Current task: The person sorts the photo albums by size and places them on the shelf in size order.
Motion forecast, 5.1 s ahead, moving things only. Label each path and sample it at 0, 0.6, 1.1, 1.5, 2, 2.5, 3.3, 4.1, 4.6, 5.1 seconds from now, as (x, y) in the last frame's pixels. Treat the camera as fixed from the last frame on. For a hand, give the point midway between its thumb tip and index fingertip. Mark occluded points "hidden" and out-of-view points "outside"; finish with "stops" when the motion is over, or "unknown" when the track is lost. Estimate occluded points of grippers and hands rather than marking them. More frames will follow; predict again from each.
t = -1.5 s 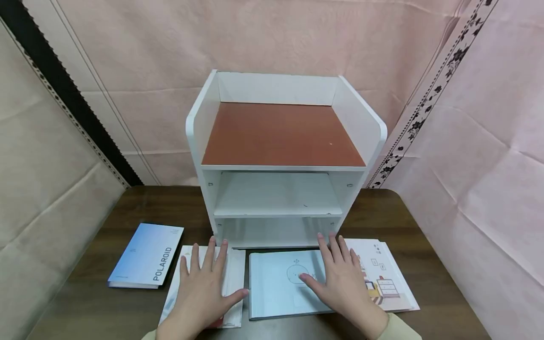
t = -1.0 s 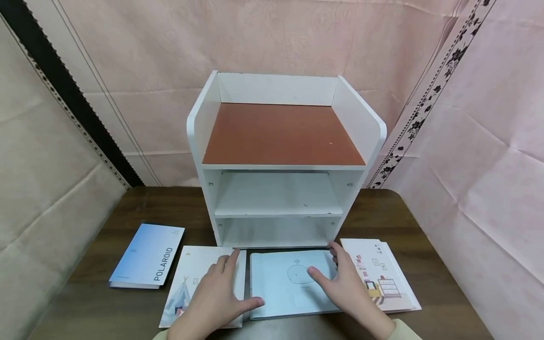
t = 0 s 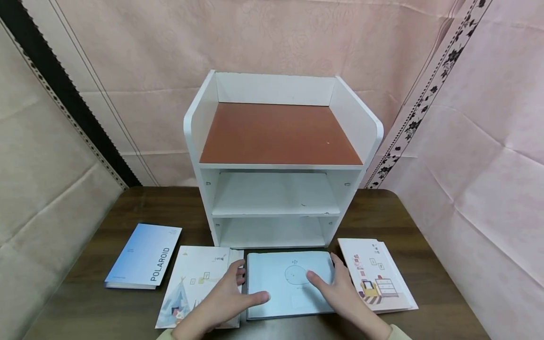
light blue whale album: (290, 284) (289, 286) (290, 290) (286, 288) (281, 283) (276, 278) (276, 269) (287, 239) (288, 229) (287, 209)
left hand: (252, 274) (253, 279) (254, 280) (248, 274) (240, 269) (234, 264) (230, 255) (239, 252) (237, 240) (234, 223)
right hand: (320, 261) (320, 262) (320, 260) (323, 259) (321, 263) (314, 269) (311, 269) (327, 242) (329, 233) (334, 216)

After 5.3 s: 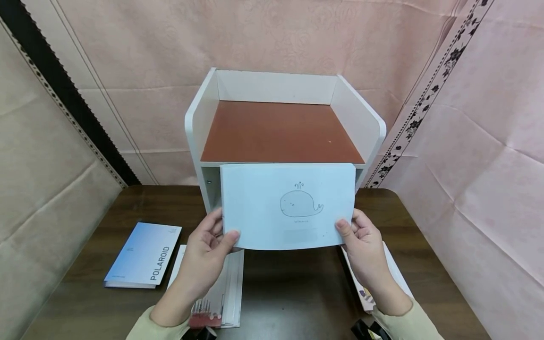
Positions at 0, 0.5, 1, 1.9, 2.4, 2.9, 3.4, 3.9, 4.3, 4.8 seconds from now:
light blue whale album: (288, 206) (291, 194) (291, 176) (286, 159) (285, 154) (284, 143) (284, 137) stops
left hand: (234, 218) (231, 204) (227, 191) (224, 178) (225, 168) (228, 157) (227, 151) (227, 181) (246, 220) (276, 252)
right hand: (335, 214) (337, 212) (342, 196) (345, 177) (342, 170) (339, 158) (337, 152) (348, 178) (343, 225) (356, 245)

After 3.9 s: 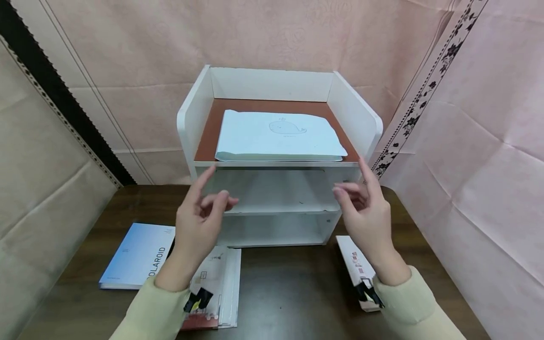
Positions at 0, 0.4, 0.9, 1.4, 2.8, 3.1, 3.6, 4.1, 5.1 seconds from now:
white albums with yellow armchair cover: (359, 266) (359, 266) (359, 266) (359, 266) (369, 272) (364, 273) (362, 273) (363, 277) (335, 269)
left hand: (221, 181) (241, 220) (273, 251) (306, 275) (342, 283) (345, 281) (345, 284) (343, 286) (319, 287)
right hand: (345, 177) (340, 224) (354, 243) (379, 251) (392, 265) (388, 266) (382, 269) (382, 268) (356, 258)

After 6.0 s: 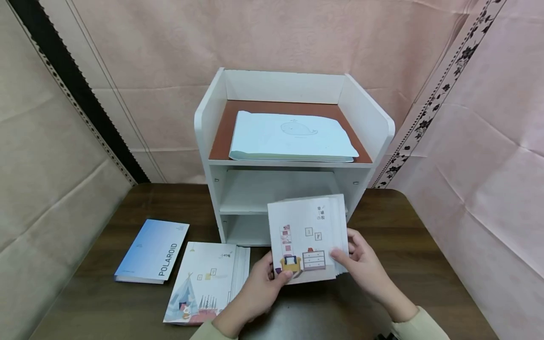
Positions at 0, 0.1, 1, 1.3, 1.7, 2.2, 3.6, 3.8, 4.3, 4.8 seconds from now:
white albums with yellow armchair cover: (308, 239) (302, 232) (278, 201) (275, 200) (268, 198) (264, 198) (253, 188) stops
left hand: (290, 261) (285, 255) (253, 217) (248, 215) (242, 212) (236, 211) (234, 216) (234, 215) (224, 235) (202, 248)
right hand: (330, 242) (327, 244) (300, 222) (297, 220) (291, 218) (292, 218) (279, 202) (279, 202) (288, 224) (268, 250)

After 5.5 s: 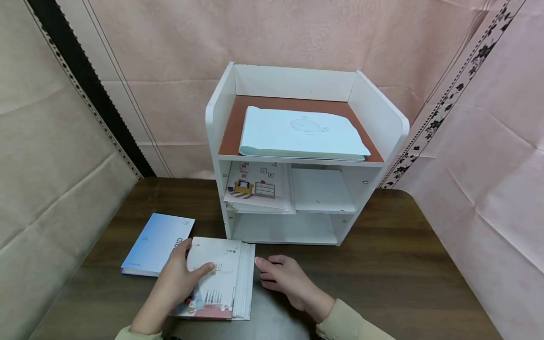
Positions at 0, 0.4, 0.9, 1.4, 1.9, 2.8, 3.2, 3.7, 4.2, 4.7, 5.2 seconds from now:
white albums with blue tent cover: (214, 278) (216, 278) (222, 284) (225, 287) (244, 287) (263, 281) (269, 277) (274, 274) (293, 255) (305, 239) (307, 239)
left hand: (200, 251) (199, 257) (203, 263) (206, 264) (226, 267) (242, 262) (248, 260) (253, 256) (266, 261) (276, 263) (279, 263)
right hand: (261, 259) (257, 262) (255, 264) (257, 269) (268, 269) (280, 267) (283, 268) (287, 263) (306, 247) (318, 234) (318, 233)

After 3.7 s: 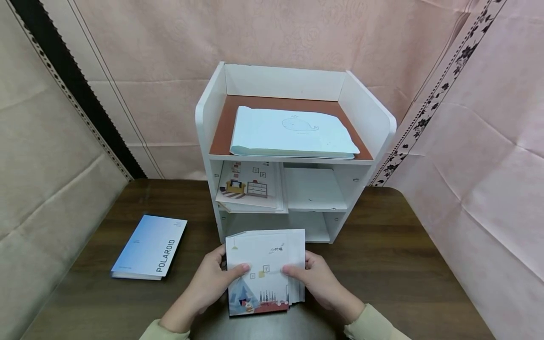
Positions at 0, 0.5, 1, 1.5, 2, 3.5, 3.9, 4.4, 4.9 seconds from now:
white albums with blue tent cover: (265, 271) (283, 252) (294, 237) (294, 237) (293, 230) (308, 197) (310, 196) (310, 194) (310, 188)
left hand: (246, 256) (259, 260) (269, 262) (272, 262) (274, 255) (292, 221) (294, 222) (295, 221) (293, 217)
right hand: (280, 262) (298, 245) (311, 232) (311, 232) (312, 232) (331, 215) (333, 214) (329, 216) (329, 213)

